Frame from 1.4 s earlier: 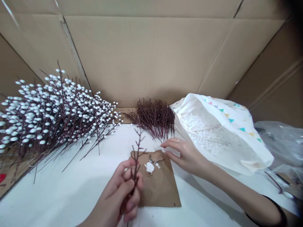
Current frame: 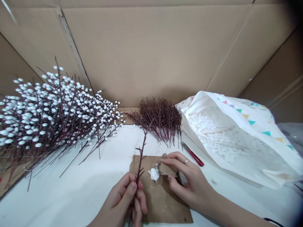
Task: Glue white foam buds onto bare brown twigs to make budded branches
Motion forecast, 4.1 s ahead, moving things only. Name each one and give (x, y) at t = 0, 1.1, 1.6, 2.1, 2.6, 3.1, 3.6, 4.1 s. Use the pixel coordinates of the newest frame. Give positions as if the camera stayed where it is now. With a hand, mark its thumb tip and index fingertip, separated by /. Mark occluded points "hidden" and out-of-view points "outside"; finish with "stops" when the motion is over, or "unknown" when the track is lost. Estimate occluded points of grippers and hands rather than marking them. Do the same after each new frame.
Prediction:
bare brown twig: (140, 167) (145, 167) (145, 165) (149, 169) (148, 168) (148, 166) (149, 168) (146, 165)
small cardboard scrap glue applicator: (168, 169) (164, 178) (166, 177) (166, 177) (166, 176) (169, 173) (165, 177) (172, 167)
left hand: (137, 179)/(139, 192) (140, 182)/(141, 194) (140, 181)/(143, 193) (143, 187)/(143, 194) (143, 184)/(143, 192) (142, 184)/(142, 196) (144, 186)/(142, 195) (141, 183)/(144, 195)
right hand: (172, 176)/(161, 165) (168, 187)/(158, 173) (170, 184)/(161, 170) (170, 183)/(162, 169) (170, 182)/(162, 168) (172, 179)/(165, 164) (169, 184)/(161, 169) (175, 172)/(169, 160)

